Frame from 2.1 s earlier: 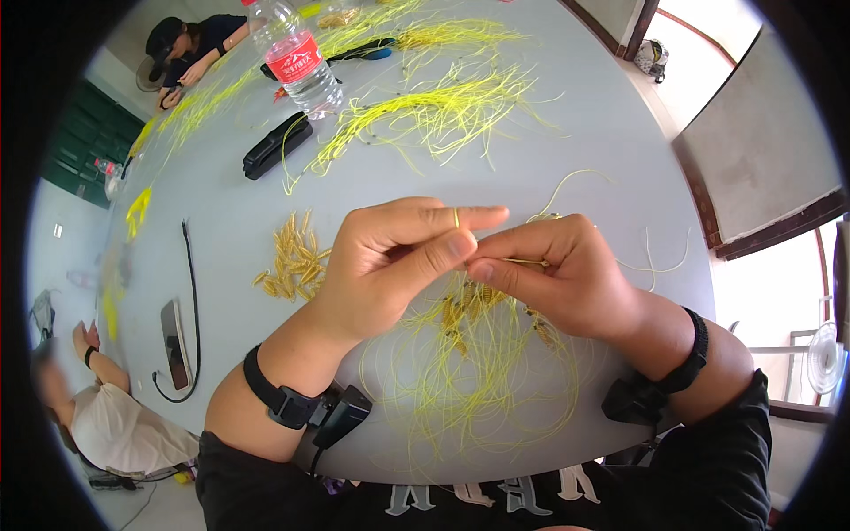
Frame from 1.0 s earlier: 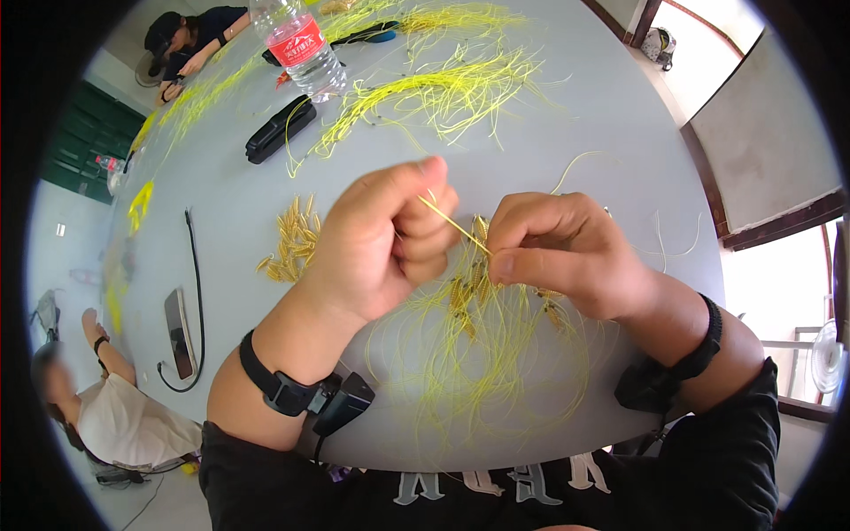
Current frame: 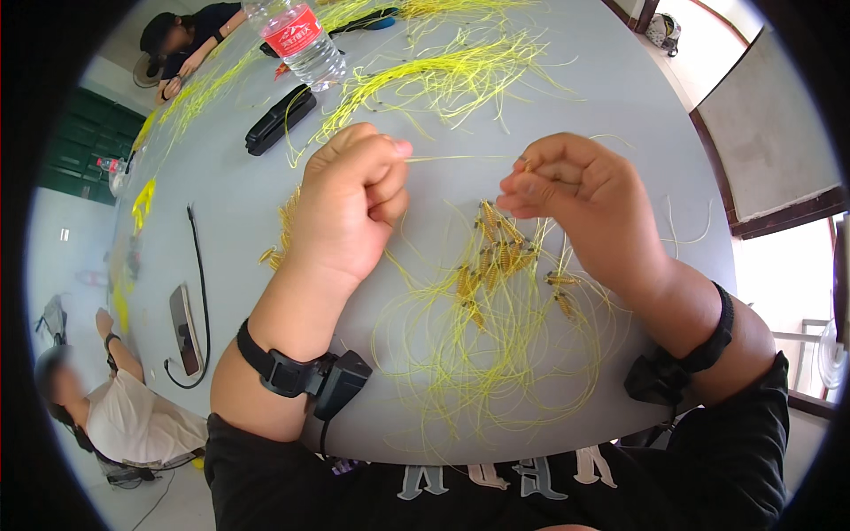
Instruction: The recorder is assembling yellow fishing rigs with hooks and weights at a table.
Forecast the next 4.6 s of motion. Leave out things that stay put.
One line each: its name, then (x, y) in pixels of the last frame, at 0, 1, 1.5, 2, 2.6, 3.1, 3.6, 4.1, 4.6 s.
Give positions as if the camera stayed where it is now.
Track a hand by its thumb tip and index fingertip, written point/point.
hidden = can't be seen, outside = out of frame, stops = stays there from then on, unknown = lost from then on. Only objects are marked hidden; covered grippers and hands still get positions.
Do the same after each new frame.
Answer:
yellow fishing line rig with gold weight: (471, 158) (590, 134) (531, 167) (479, 175) (489, 173) (492, 167) (507, 162) stops
left hand: (394, 134)/(344, 175) (449, 158)/(409, 192) (485, 214)/(493, 199) (466, 174)/(463, 170) (482, 183)/(491, 161) (483, 178)/(483, 175) (487, 190)/(479, 168) stops
right hand: (518, 187)/(513, 179) (595, 100)/(561, 95) (600, 98)/(596, 72) (620, 92)/(591, 71) (507, 204)/(504, 206) (522, 187)/(502, 183) (534, 161)/(522, 139) (535, 159)/(525, 146) (529, 163)/(522, 150)

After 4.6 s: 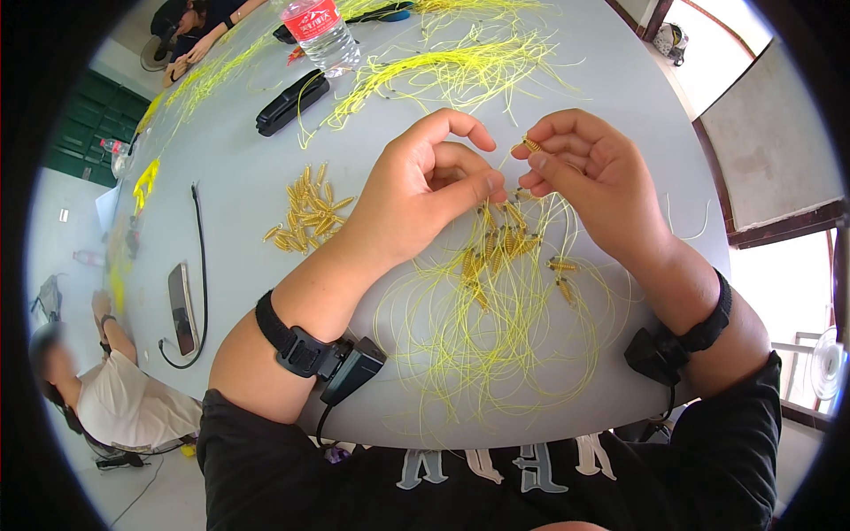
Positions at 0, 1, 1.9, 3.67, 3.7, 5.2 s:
yellow fishing line rig with gold weight: (518, 154) (512, 176) (511, 183) (532, 129) (532, 129) (516, 194)
left hand: (499, 182)/(488, 154) (504, 193)/(500, 185) (500, 192)/(496, 185) (386, 98)/(399, 102) (385, 97)/(400, 102) (504, 199)/(493, 133)
right hand: (538, 153)/(532, 141) (522, 181)/(514, 173) (525, 186)/(516, 180) (589, 120)/(572, 125) (589, 120)/(572, 125) (534, 171)/(512, 176)

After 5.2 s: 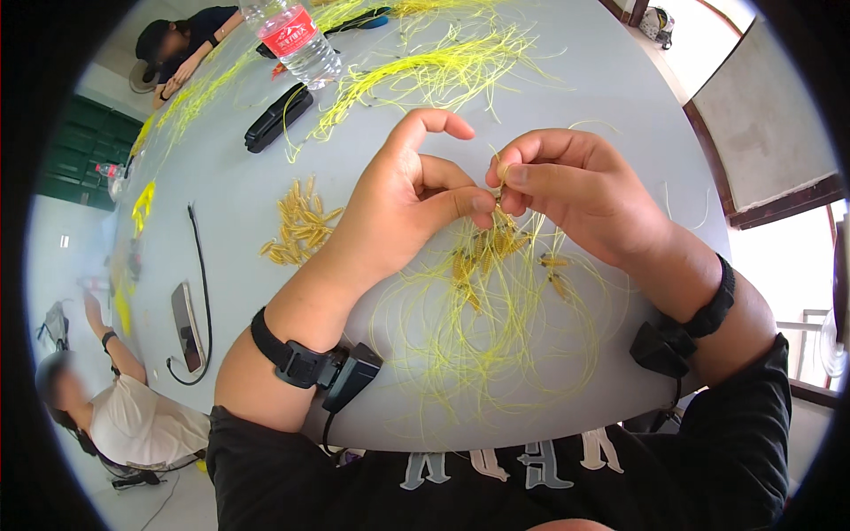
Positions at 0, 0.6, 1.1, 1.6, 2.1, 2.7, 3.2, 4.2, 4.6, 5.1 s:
yellow fishing line rig with gold weight: (499, 192) (501, 172) (515, 182) (498, 162) (505, 175) (502, 182) (501, 183) (502, 186) (493, 185) (505, 152)
left hand: (488, 198)/(473, 133) (482, 188)/(482, 192) (497, 211)/(501, 203) (485, 181)/(490, 176) (479, 190)/(487, 186) (477, 206)/(468, 206) (476, 205)/(464, 208) (492, 191)/(488, 190) (507, 211)/(505, 190) (470, 178)/(462, 180)
right hand: (515, 168)/(495, 174) (529, 143)/(516, 145) (517, 163)/(505, 158) (515, 168)/(505, 168) (527, 158)/(518, 170) (530, 150)/(517, 156) (525, 155)/(517, 164) (516, 169)/(504, 167) (512, 164)/(500, 157) (587, 67)/(573, 44)

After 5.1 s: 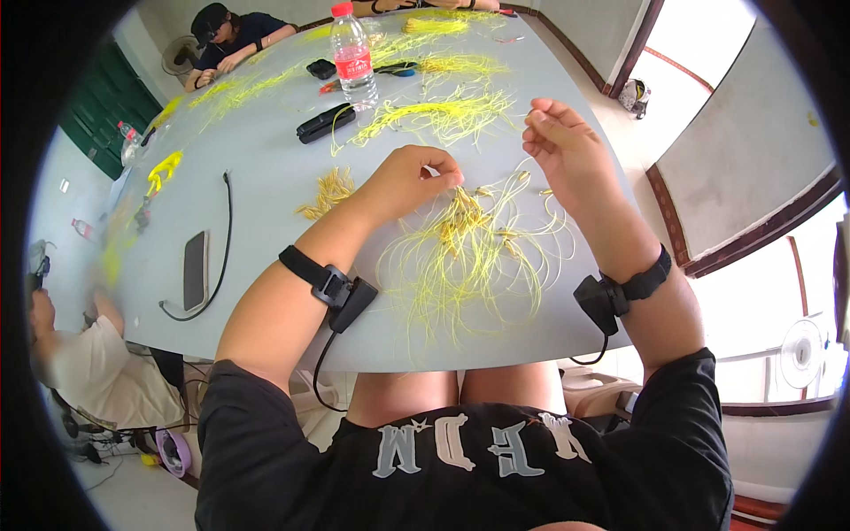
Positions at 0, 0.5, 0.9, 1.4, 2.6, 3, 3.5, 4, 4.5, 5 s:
yellow fishing line rig with gold weight: (485, 166) (475, 158) (478, 166) (481, 169) (475, 162) (482, 164) (472, 165) (468, 173) (474, 178) (471, 171)
left hand: (460, 183)/(454, 185) (465, 164)/(469, 170) (470, 162)/(477, 165) (470, 169)/(477, 168) (460, 156)/(466, 151) (460, 166)/(469, 164) (454, 149)/(462, 154) (478, 185)/(483, 169) (473, 172)/(475, 174) (461, 156)/(466, 165)
right hand: (537, 116)/(533, 103) (541, 126)/(532, 113) (483, 175)/(480, 178) (488, 173)/(490, 173) (502, 164)/(497, 167) (504, 158)/(503, 162) (488, 180)/(491, 187) (481, 179)/(482, 183) (479, 181)/(478, 191) (490, 165)/(484, 174)

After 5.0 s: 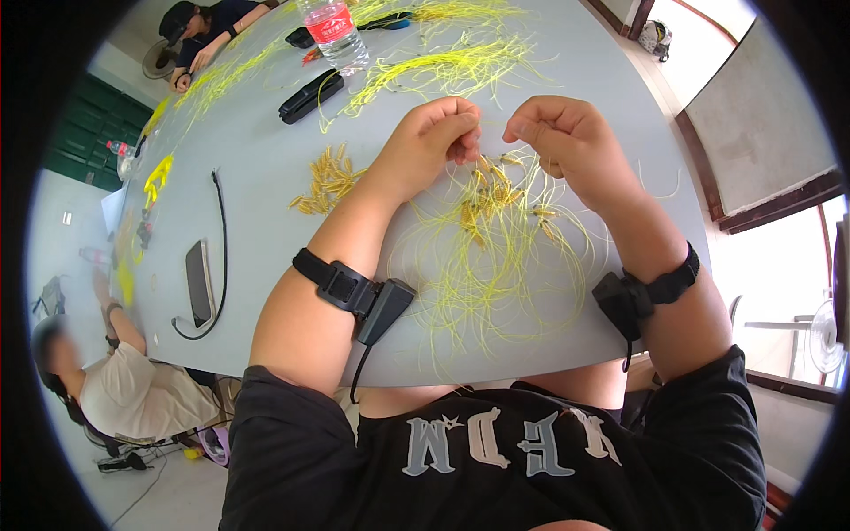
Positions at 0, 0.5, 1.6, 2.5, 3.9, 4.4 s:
yellow fishing line rig with gold weight: (491, 135) (515, 117) (502, 129) (500, 153) (484, 150) (492, 154)
left hand: (478, 116)/(484, 126) (481, 118)/(491, 123) (500, 135)/(502, 126) (498, 127)/(504, 122) (469, 114)/(478, 112) (488, 137)/(498, 129)
right hand: (516, 127)/(509, 139) (562, 87)/(547, 106) (507, 139)/(506, 146) (486, 177)/(475, 185) (471, 197)/(474, 214) (485, 170)/(507, 205)

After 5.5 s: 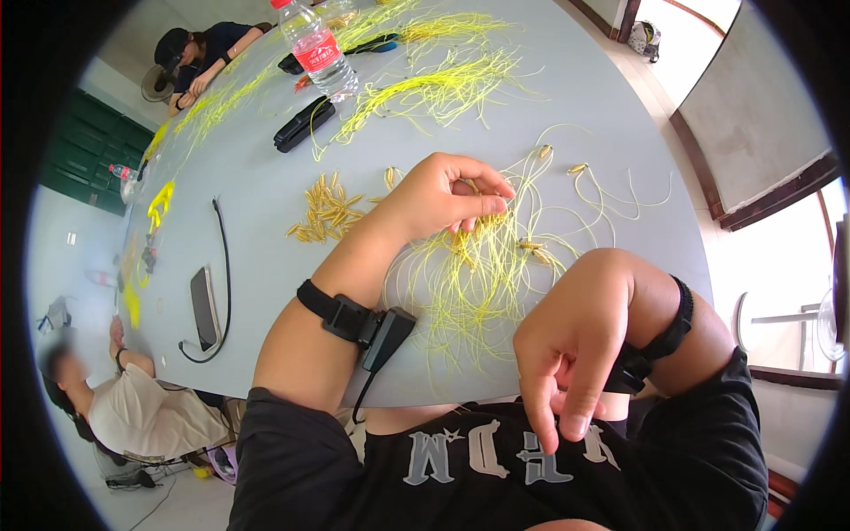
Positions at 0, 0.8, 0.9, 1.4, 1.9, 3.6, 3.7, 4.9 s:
yellow fishing line strand: hidden hidden hidden (387, 96) (447, 112) (475, 136) stops
left hand: (504, 207)/(509, 198) (368, 122)/(372, 116) (369, 121)/(377, 115) (367, 121)/(369, 116) (394, 119)/(390, 116) (381, 434)/(398, 423) (380, 441)/(396, 431) (378, 434)/(395, 426)
right hand: (566, 440)/(562, 450) (520, 144)/(556, 209) (515, 127)/(548, 181) (508, 126)/(534, 172) (504, 113)/(501, 138) (488, 124)/(480, 140) (488, 124)/(482, 142) (482, 132)/(477, 151)

